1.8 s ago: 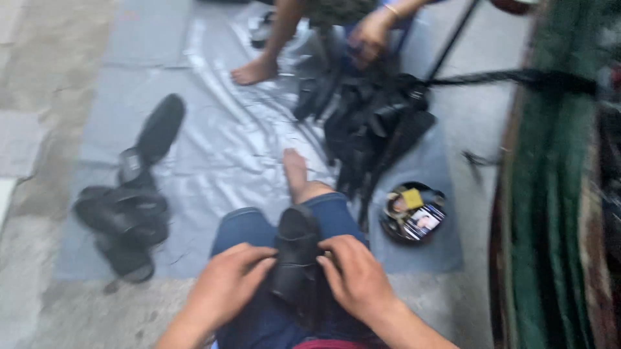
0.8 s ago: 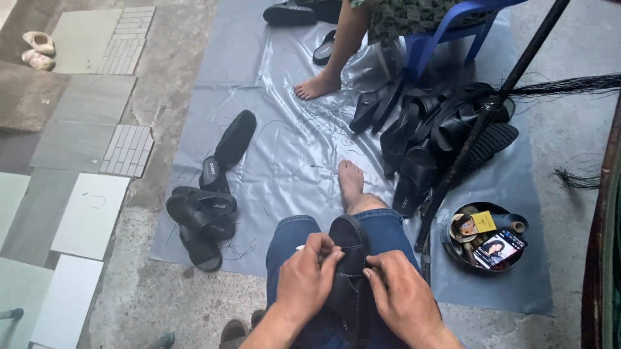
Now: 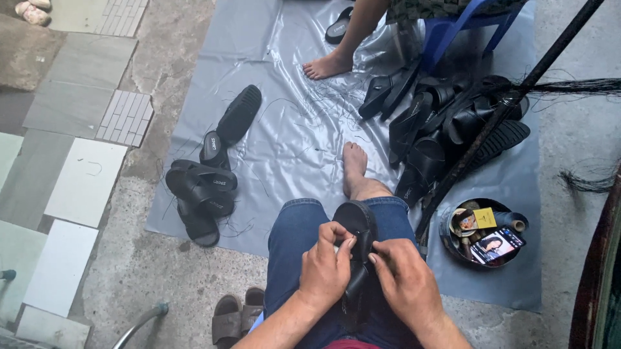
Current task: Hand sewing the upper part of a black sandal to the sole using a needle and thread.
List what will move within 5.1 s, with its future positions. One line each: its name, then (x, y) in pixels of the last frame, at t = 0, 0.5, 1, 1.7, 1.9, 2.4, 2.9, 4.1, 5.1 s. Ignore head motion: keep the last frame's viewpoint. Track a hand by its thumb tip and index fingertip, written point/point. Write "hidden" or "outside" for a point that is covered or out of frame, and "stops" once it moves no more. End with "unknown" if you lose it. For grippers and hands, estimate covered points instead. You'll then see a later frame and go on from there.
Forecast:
black slide sandal: (356, 262) (358, 266) (345, 265) (350, 280) (352, 282) (349, 276) (343, 278) (343, 278) (338, 283)
sewing awl with brass handle: (376, 254) (381, 260) (387, 268) (397, 281) (401, 286) (390, 268) hidden (402, 278) (390, 280)
left hand: (349, 242)/(343, 236) (342, 252)/(356, 228) (319, 242)/(343, 224) (357, 273)/(363, 269) (354, 269)/(360, 264) (342, 290)/(344, 285) (328, 283)/(328, 253) (333, 274)/(329, 250) (199, 246)/(189, 241)
right hand: (374, 258)/(376, 247) (380, 268)/(375, 248) (432, 279)/(412, 239) (406, 311)/(378, 265) (373, 299)/(370, 249) (372, 271)/(375, 272) (455, 247)/(461, 219) (381, 275)/(376, 268) (367, 285)/(365, 271)

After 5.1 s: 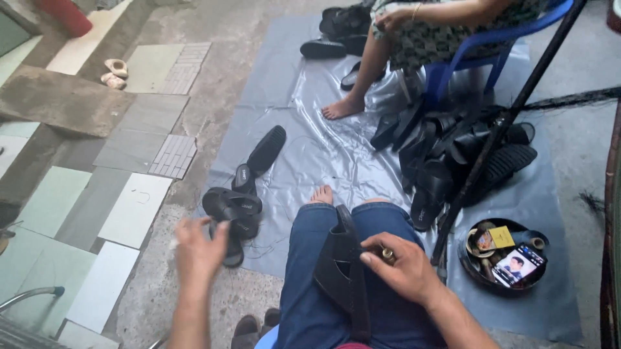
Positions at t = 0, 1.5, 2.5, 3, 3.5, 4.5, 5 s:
black slide sandal: (344, 269) (357, 278) (351, 270) (347, 278) (356, 277) stops
sewing awl with brass handle: (384, 253) (389, 265) (384, 256) (385, 264) (363, 248) (359, 246) (363, 250)
left hand: (229, 224)/(221, 223) (346, 262)/(346, 241) (339, 255)/(340, 220) (336, 265)/(337, 225) (354, 266)/(344, 223) (338, 242)/(342, 240) (353, 239)/(357, 237)
right hand: (364, 256)/(363, 246) (370, 269)/(367, 258) (369, 264)/(367, 248) (368, 265)/(367, 262) (380, 257)/(359, 246) (382, 254)/(353, 244) (378, 256)/(363, 243)

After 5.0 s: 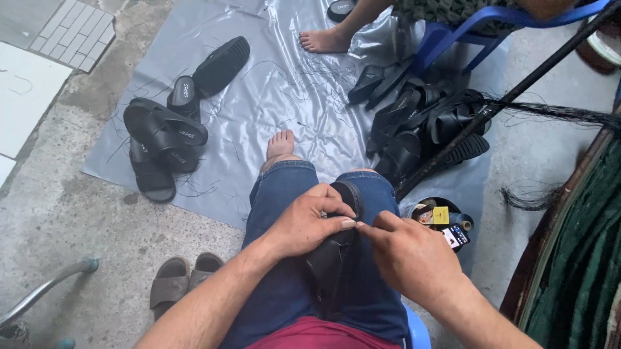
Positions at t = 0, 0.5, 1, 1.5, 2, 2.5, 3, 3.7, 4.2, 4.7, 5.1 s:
black slide sandal: (333, 252) (339, 249) (337, 246) (339, 251) (336, 254) (340, 250) (339, 256) (351, 267) (351, 264) (346, 262) (335, 260)
sewing awl with brass handle: (361, 236) (365, 241) (369, 245) (359, 235) (367, 251) (363, 239) (363, 242) hidden hidden hidden (383, 244)
left hand: (352, 222)/(356, 220) (354, 220)/(358, 216) (320, 229)/(320, 228) (337, 241)/(338, 237) (335, 217)/(342, 213) (337, 225)/(329, 213) (325, 232)/(351, 208) (367, 252)/(372, 230) (351, 258)/(353, 251) (345, 259)/(349, 256) (321, 233)/(326, 215)
right hand: (375, 245)/(359, 226) (358, 233)/(368, 233) (360, 249)/(360, 232) (356, 238)/(359, 224) (357, 249)/(363, 232) (357, 243)/(360, 227) (360, 257)/(357, 229) (407, 277)/(396, 232) (376, 245)/(382, 247) unknown

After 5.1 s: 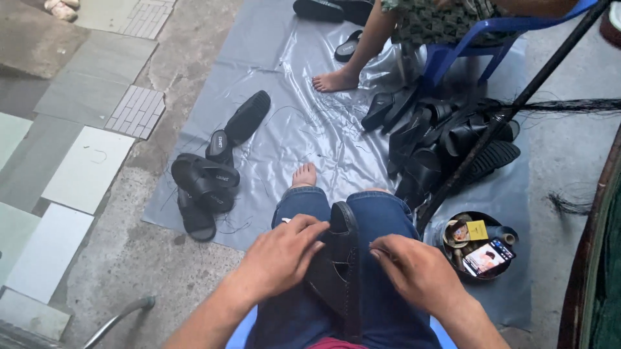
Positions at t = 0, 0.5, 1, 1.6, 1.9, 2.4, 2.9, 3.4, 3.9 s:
sewing awl with brass handle: (383, 252) (379, 245) (388, 248) (378, 234) (364, 251) (365, 245) (363, 244) (363, 243) hidden
left hand: (321, 245)/(326, 230) (295, 229)/(324, 208) (320, 229)/(340, 221) (287, 238)/(286, 211) (343, 271)/(337, 219) (349, 264)/(347, 217) (349, 267)/(346, 216) (349, 265)/(346, 216) (359, 266)/(352, 217)
right hand: (373, 257)/(372, 251) (359, 244)/(360, 250) (364, 247)/(362, 251) (357, 238)/(360, 242) (374, 276)/(364, 254) (385, 257)/(360, 242) (382, 257)/(358, 240) (387, 256)/(359, 240) (388, 259)/(366, 241)

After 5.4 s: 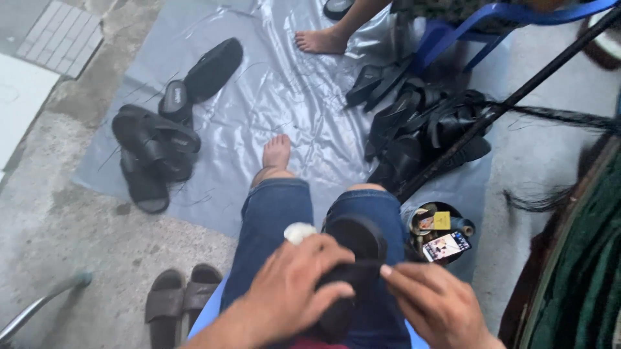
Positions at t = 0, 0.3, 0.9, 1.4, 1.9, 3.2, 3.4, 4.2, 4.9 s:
black slide sandal: (349, 274) (369, 295) (375, 278) (356, 260) (351, 255) (354, 267) (355, 266) (363, 300) (358, 304)
sewing awl with brass handle: hidden hidden hidden (391, 257) (384, 252) (380, 259) (377, 253) (389, 271) (402, 289)
left hand: (352, 289)/(353, 258) (381, 321)/(384, 320) (395, 311)/(404, 299) (370, 276)/(364, 228) (360, 267)/(356, 208) (354, 241)/(350, 230) (351, 246)/(368, 236) (383, 279)/(395, 261) (360, 272)/(363, 269)
right hand: (395, 291)/(384, 270) (413, 307)/(406, 298) (412, 292)/(412, 284) (394, 269)/(386, 252) (381, 256)/(385, 250) (377, 264)/(378, 249) (376, 264)/(377, 246) (418, 302)/(405, 250) (374, 286)/(371, 268)

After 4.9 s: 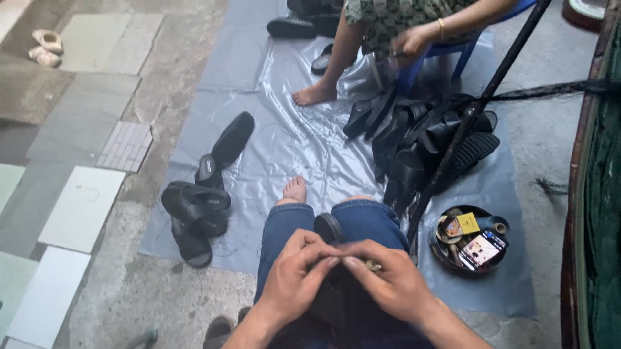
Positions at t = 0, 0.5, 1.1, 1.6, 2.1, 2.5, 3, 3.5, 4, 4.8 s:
black slide sandal: (336, 284) (332, 277) (325, 270) (322, 271) (320, 268) (317, 271) stops
sewing awl with brass handle: (372, 266) (378, 265) (367, 259) (370, 249) (369, 250) (351, 251) (339, 249) (340, 247) (343, 250) (347, 255)
left hand: (333, 257)/(337, 255) (334, 280)/(338, 276) (304, 254)/(306, 241) (305, 251)/(317, 222) (301, 242)/(324, 225) (250, 224)/(248, 219) (326, 269)/(324, 233) (328, 267)/(328, 230) (338, 264)/(337, 225) (301, 250)/(305, 242)
right hand: (346, 266)/(343, 253) (361, 267)/(361, 268) (357, 260)/(355, 251) (352, 243)/(349, 240) (348, 248)/(346, 243) (371, 262)/(349, 241) (365, 257)/(339, 246) (363, 254)/(339, 245) (354, 256)/(352, 251) (342, 263)/(343, 245)

